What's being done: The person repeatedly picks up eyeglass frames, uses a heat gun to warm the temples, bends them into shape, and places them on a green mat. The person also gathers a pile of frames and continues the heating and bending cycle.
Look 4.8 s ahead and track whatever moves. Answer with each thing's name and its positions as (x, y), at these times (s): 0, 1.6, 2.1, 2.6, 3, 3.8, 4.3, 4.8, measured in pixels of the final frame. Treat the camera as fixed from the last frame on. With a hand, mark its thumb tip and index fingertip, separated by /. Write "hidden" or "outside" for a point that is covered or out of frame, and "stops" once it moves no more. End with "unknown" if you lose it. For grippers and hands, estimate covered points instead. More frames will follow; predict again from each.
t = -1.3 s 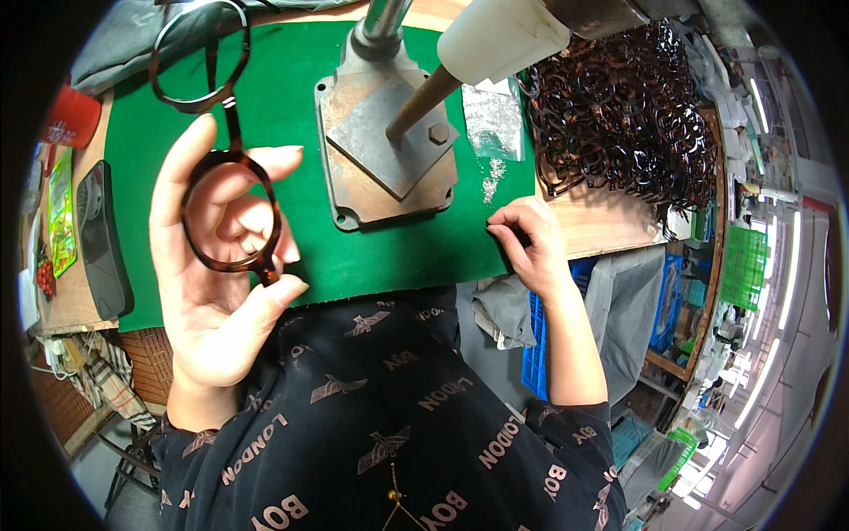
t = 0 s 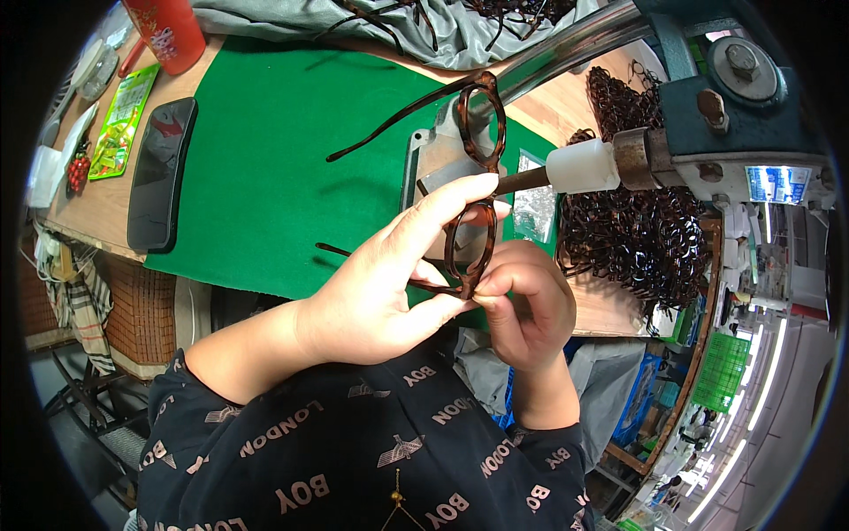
tortoiseshell round eyeglass frame: (491, 186) (563, 107) (441, 233) (406, 325) (416, 337) (430, 341) (436, 347) (436, 353)
left hand: (455, 300)/(482, 172) (602, 186)/(535, 37) (456, 347)/(471, 280) (457, 368)/(467, 345) (453, 355)/(482, 349) (471, 368)/(486, 356) (459, 376)/(474, 375) (458, 381)/(477, 378)
right hand: (472, 292)/(483, 287) (720, 326)/(738, 276) (516, 282)/(524, 281) (513, 284)/(525, 284) (515, 290)/(521, 287) (508, 287)/(513, 283) (474, 293)/(487, 286) (482, 294)/(491, 273)

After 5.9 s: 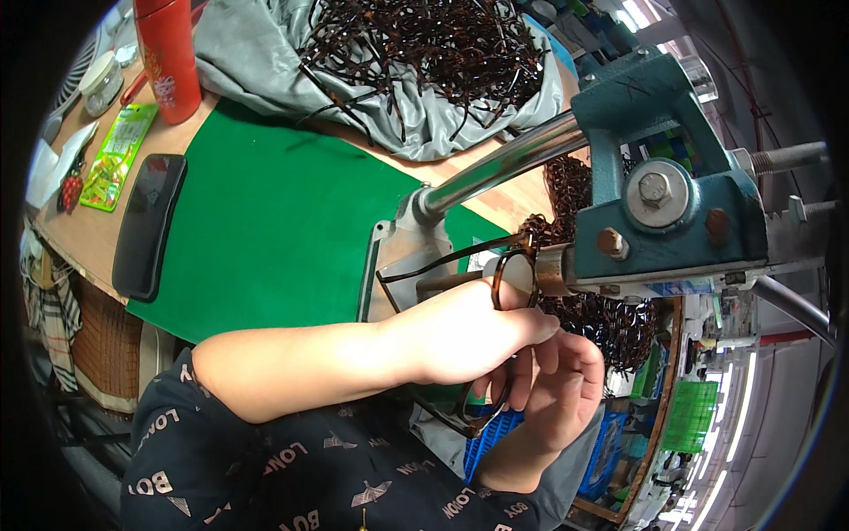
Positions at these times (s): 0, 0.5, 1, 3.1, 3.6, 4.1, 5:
tortoiseshell round eyeglass frame: (511, 316) (511, 313) (518, 311) (213, 285) stops
tortoiseshell round eyeglass frame: hidden hidden hidden hidden hidden (272, 278) (452, 291)
metal press lever: (793, 305) (783, 322) (773, 337) hidden hidden hidden hidden
left hand: (553, 321)/(541, 373) (570, 315)/(572, 364) (566, 307)/(573, 357) (370, 88)/(365, 85) (328, 42)/(335, 30) (202, 144)/(318, 106) (422, 401)/(450, 292)

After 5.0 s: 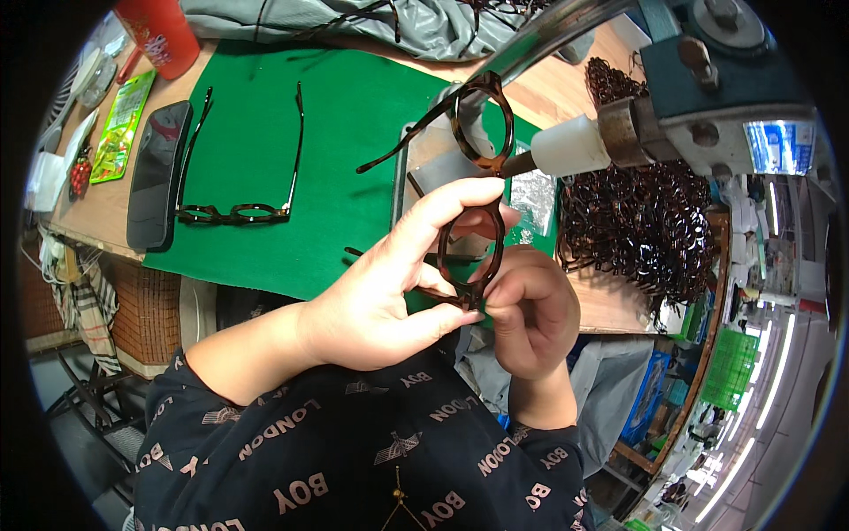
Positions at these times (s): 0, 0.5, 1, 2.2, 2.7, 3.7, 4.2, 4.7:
tortoiseshell round eyeglass frame: (494, 179) (490, 174) (486, 167) (482, 163) (482, 164) (490, 141) (537, 54) (538, 75)
left hand: (464, 319)/(491, 178) (460, 303)/(486, 174) (465, 300)/(484, 165) (472, 302)/(480, 165) (467, 297)/(477, 164) (491, 288)/(489, 131) (578, 199)/(540, 48) (577, 183)/(523, 21)
right hand: (480, 302)/(493, 296) (474, 294)/(487, 287) (479, 286)/(490, 275) (485, 280)/(492, 271) (482, 277)/(492, 267) (503, 272)/(509, 253) unknown

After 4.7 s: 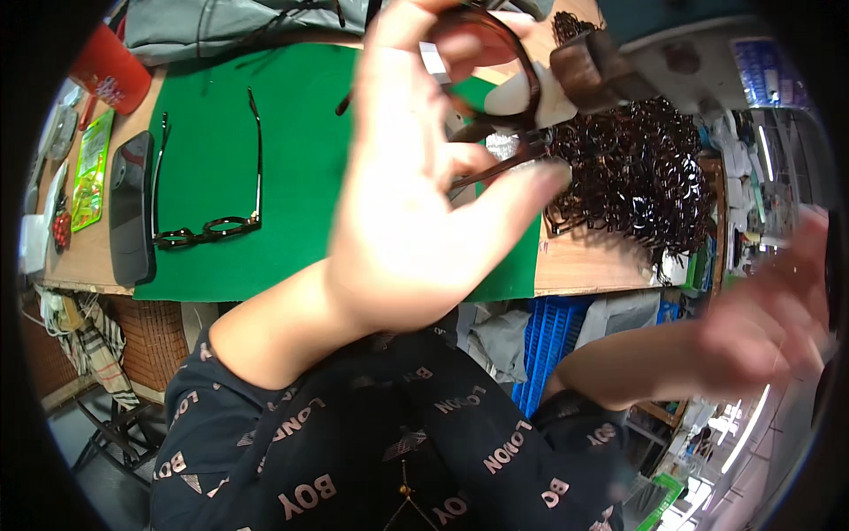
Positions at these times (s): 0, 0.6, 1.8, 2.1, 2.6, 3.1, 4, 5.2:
tortoiseshell round eyeglass frame: (471, 27) (323, 277) (417, 334) (417, 334) (422, 333) (418, 334) (425, 330) (396, 333)
left hand: (538, 141)/outside (346, 303)/(392, 340) (461, 339)/(458, 347) (461, 342)/(459, 345) unknown
right hand: (696, 241)/(707, 212) (501, 249)/(508, 245) (447, 264)/(457, 256) (454, 263)/(461, 252) (458, 256)/(462, 248) (464, 257)/(464, 247) (465, 256)/(467, 253) (507, 267)/(513, 263)

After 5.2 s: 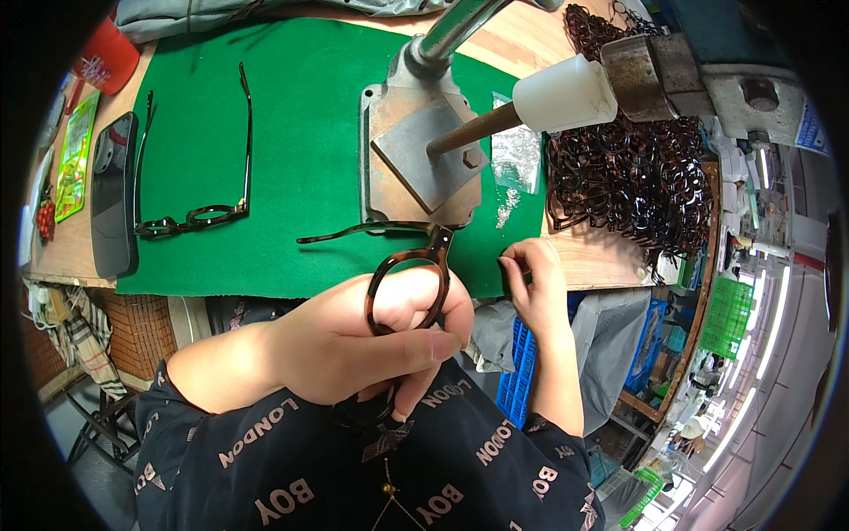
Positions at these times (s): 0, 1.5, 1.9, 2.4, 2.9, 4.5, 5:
tortoiseshell round eyeglass frame: (398, 337) (409, 337) (410, 337) (414, 337) (426, 334) (547, 182) (585, 197)
left hand: (451, 343)/(448, 342) (459, 349)/(457, 350) (456, 350)/(456, 348) (456, 354)/(456, 357) (467, 349)/(464, 353) (626, 162)/(610, 233) (649, 171)/(634, 245)
right hand: (506, 261)/(512, 257) (503, 254)/(511, 250) (513, 253)/(518, 251) (506, 251)/(510, 245) (457, 264)/(470, 256) (701, 277)/(691, 213) unknown

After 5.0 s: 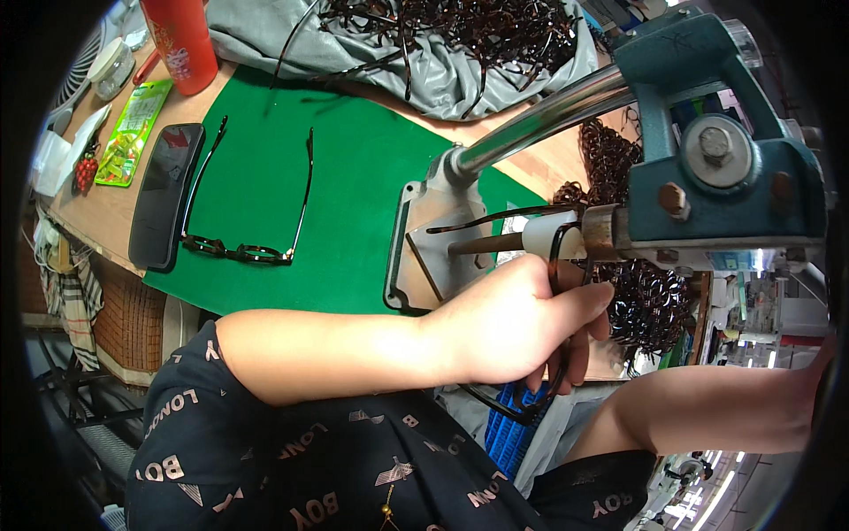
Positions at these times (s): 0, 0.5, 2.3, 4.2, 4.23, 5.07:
tortoiseshell round eyeglass frame: (564, 303) (541, 279) (246, 247) stops
tortoiseshell round eyeglass frame: hidden hidden hidden (477, 243) (478, 243) (545, 159)
left hand: (609, 288)/(594, 339) (574, 288)/(546, 344) unknown

